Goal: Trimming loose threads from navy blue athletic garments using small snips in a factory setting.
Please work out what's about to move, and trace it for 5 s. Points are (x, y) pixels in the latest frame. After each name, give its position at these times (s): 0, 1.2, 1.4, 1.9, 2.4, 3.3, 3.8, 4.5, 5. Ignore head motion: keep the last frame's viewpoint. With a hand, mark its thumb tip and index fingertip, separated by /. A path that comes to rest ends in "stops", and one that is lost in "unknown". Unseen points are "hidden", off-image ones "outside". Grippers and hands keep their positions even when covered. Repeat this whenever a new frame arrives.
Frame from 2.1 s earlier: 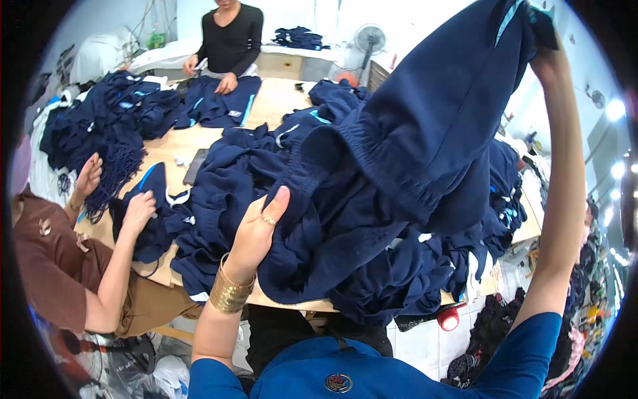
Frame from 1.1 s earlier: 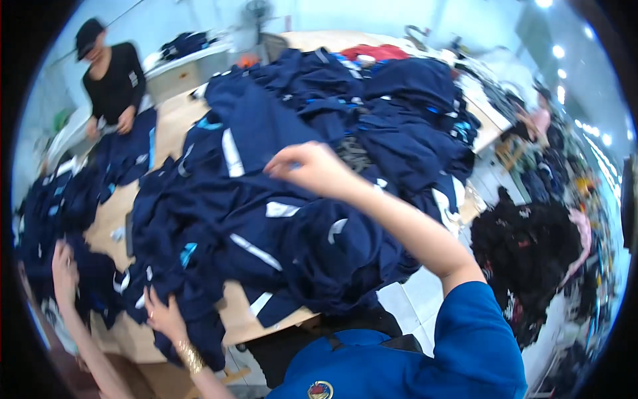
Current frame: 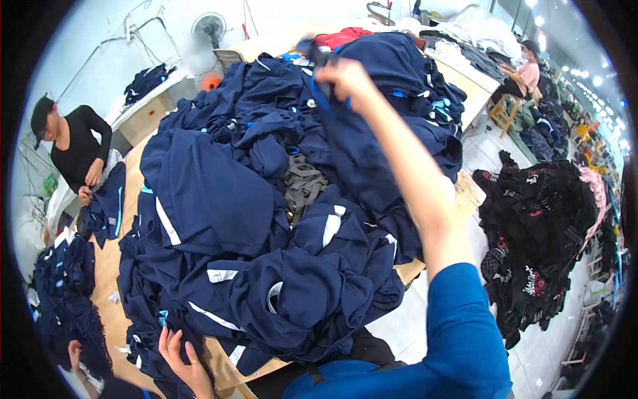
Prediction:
navy shorts with bright blue trim: (364, 155) (84, 325) (125, 344) (168, 354) stops
navy shorts with white trim: hidden hidden hidden (352, 152) (352, 152) (398, 83) (386, 114) (91, 252) (117, 374)
blue-handled thread snips: hidden hidden hidden (173, 290) (385, 138) hidden hidden hidden hidden

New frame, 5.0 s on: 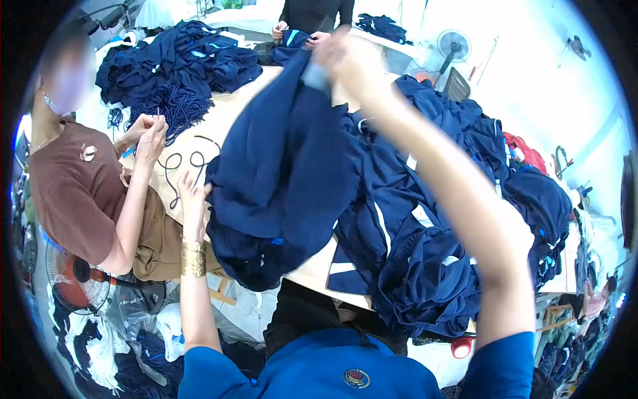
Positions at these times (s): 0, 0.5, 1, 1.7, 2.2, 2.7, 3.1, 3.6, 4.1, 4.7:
navy shorts with white trim: (284, 165) (315, 191) stops
navy shorts with bright blue trim: hidden (497, 247) (497, 247) (532, 261) (562, 243) (553, 210) (553, 189) (531, 260) (508, 241) (508, 241)
navy shorts with blue trim and white tie: hidden hidden hidden hidden hidden hidden hidden hidden (549, 263) (508, 265)
blue-handled thread snips: hidden (362, 140) (489, 270) (583, 243) (598, 237) (613, 230) hidden (564, 214) (566, 250) (546, 273)
left hand: (201, 187)/(186, 171) (280, 186)/(276, 171) (295, 168)/(293, 154) (457, 247)/(467, 239) (518, 257)/(515, 244) (522, 122)/(521, 126) (523, 103)/(527, 113) (509, 251)/(508, 244) (482, 235)/(480, 237) (478, 265)/(481, 250)
right hand: (317, 57)/(320, 55) (363, 152)/(357, 150) (494, 272)/(499, 271) (573, 240)/(570, 248) unknown

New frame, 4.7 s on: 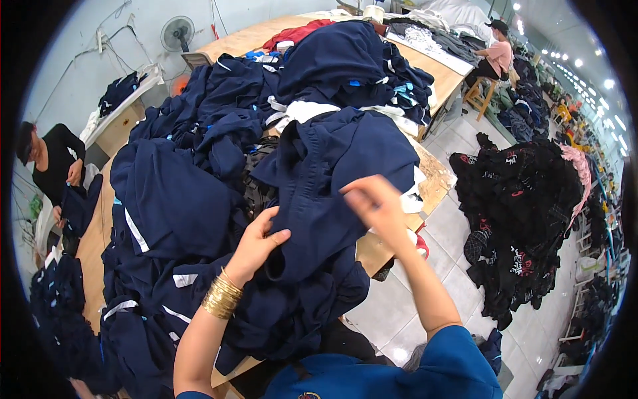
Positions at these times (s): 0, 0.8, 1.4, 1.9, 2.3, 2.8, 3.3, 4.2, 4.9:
navy shorts with blue trim and white tie: (334, 180) (347, 184) (278, 147) hidden (73, 355) hidden (136, 364) (134, 366) (140, 367)
blue-handled thread snips: (399, 119) (394, 202) (428, 225) (414, 229) (261, 275) (106, 295) (191, 353) (174, 358) (192, 359)
left hand: (291, 232)/(284, 209) (314, 247)/(315, 233) (273, 101)/(274, 81) unknown
right hand: (350, 200)/(349, 193) (370, 208)/(371, 192) (449, 181)/(430, 167) (421, 182)/(400, 167) (166, 340)/(138, 281) (99, 311)/(96, 295) (185, 364)/(177, 361) (172, 372)/(169, 360) (184, 355)/(185, 355)

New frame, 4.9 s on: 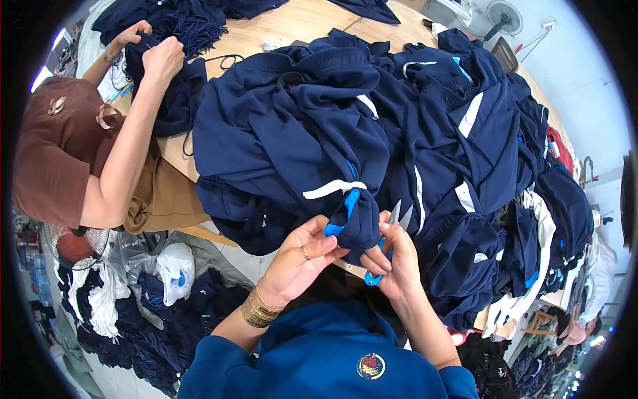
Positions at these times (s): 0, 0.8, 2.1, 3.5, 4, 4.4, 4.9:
navy shorts with blue trim and white tie: (289, 145) (303, 140) (339, 148) (328, 140) (324, 139) stops
blue-handled thread snips: (389, 237) (389, 259) (451, 240) (447, 244) (443, 243) (440, 245) (433, 242)
left hand: (330, 237)/(332, 225) (357, 249)/(324, 190) (379, 246)/(374, 244) (386, 235)/(372, 247) (382, 222)/(378, 235) (382, 222)/(378, 236) (386, 235)/(384, 234)
right hand: (386, 223)/(380, 221) (382, 245)/(375, 245) (433, 234)/(425, 240) (445, 229)/(434, 237) (440, 226)/(429, 236) (436, 229)/(423, 236) (408, 253)/(404, 250)

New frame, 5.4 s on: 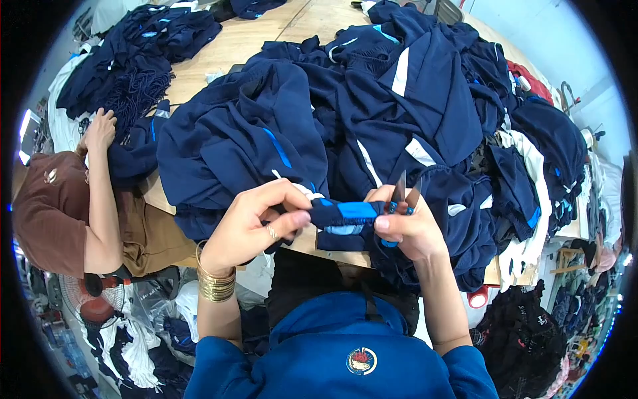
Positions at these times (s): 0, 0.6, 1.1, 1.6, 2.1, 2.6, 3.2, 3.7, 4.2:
blue-handled thread snips: (403, 202) (385, 264) (352, 286) (372, 262) (370, 224) (372, 225) (369, 227) (375, 222) (374, 221)
left hand: (307, 220)/(308, 214) (287, 237)/(281, 230) (304, 240)/(313, 226) (308, 244)/(295, 196) (290, 228)/(295, 201) (277, 217)/(291, 198) (298, 229)/(300, 205) (288, 222)/(298, 207) (280, 226)/(302, 200)
right hand: (377, 223)/(374, 212) (355, 260)/(342, 246) (336, 263)/(331, 251) (347, 246)/(345, 237) (355, 209)/(353, 220) (360, 207)/(358, 218) (346, 215)/(353, 210) (359, 208)/(360, 207) (354, 207)/(354, 203)

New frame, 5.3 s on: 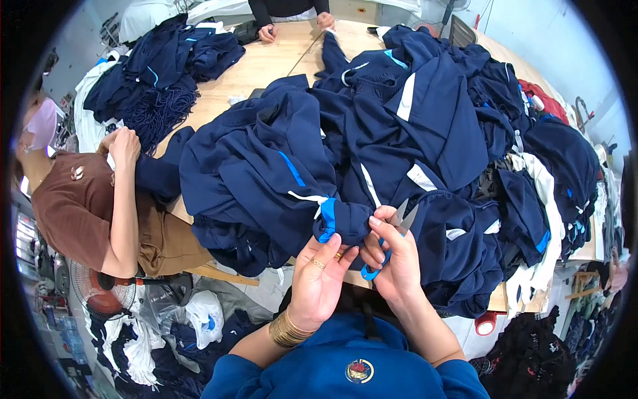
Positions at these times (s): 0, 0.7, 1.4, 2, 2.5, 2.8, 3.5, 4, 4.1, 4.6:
navy shorts with blue trim and white tie: (261, 162) (273, 163) (271, 164) (270, 162) (273, 165) (309, 193) (308, 189) (313, 185) stops
blue-handled thread snips: (393, 235) (405, 234) (400, 240) (397, 241) (385, 262) (493, 275) (407, 280) stops
left hand: (325, 237)/(339, 225) (325, 232)/(342, 216) (330, 243)/(332, 218) (303, 240)/(318, 220) (324, 260)/(327, 233) (391, 304)/(379, 243) (353, 259)/(368, 244) (351, 258)/(364, 241) (351, 258)/(363, 241) (348, 261)/(357, 240)
right hand: (377, 219)/(376, 215) (379, 223)/(384, 219) (376, 232)/(380, 226) (365, 242)/(368, 222) (374, 273)/(386, 249) (487, 284)/(485, 249) (399, 287)/(406, 277) stops

